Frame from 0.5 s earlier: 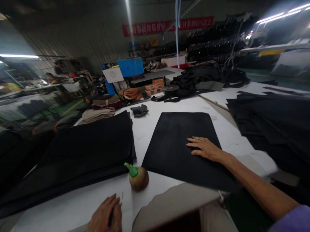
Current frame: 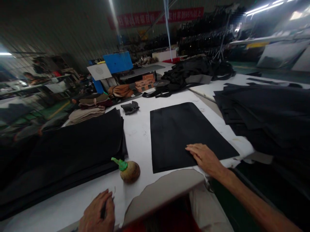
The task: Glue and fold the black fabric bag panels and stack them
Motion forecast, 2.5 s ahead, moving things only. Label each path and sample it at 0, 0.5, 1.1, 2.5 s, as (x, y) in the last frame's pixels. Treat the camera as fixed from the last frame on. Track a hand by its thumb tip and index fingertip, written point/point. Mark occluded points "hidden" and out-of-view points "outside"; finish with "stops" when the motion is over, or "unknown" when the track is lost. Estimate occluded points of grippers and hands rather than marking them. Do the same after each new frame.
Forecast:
black fabric bag panel: (184, 135) (184, 137) (186, 136) (184, 142)
right hand: (191, 152)/(184, 150) (179, 198)/(171, 191) (159, 159)/(160, 147) (128, 185)/(130, 164)

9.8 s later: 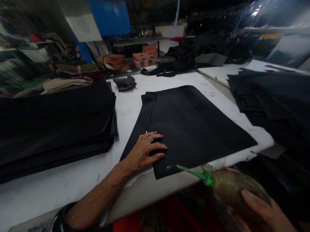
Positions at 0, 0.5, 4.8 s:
glue bottle with green nozzle: (225, 185) (225, 185) (295, 175)
left hand: (163, 156)/(167, 149) (163, 155)/(167, 149) (220, 138)/(218, 136)

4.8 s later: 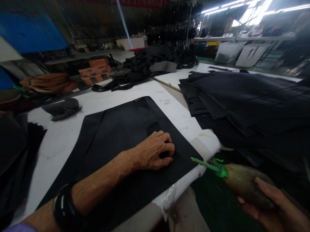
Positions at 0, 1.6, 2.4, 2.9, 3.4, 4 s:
glue bottle with green nozzle: (245, 183) (244, 184) (244, 182) (254, 184) (261, 185) (241, 190)
left hand: (171, 162)/(169, 159) (161, 193)/(178, 179) (158, 191)/(178, 179) (160, 191)/(178, 180) (162, 188)/(178, 179) (162, 186)/(178, 180)
right hand: (253, 179)/(245, 178) (239, 185)/(240, 163) (241, 182)/(241, 162) (250, 181)/(251, 163) (257, 181)/(256, 164) (241, 189)/(239, 172)

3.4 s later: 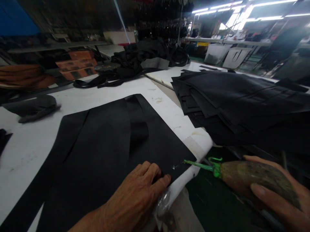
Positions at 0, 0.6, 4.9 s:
black fabric bag panel: (110, 158) (110, 158) (119, 166)
glue bottle with green nozzle: (252, 182) (234, 188) hidden
left hand: (155, 194)/(172, 183) (155, 192)/(172, 183) (139, 219)/(155, 196)
right hand: (249, 178)/(246, 160) (234, 187)/(230, 169) (163, 147)/(163, 134)

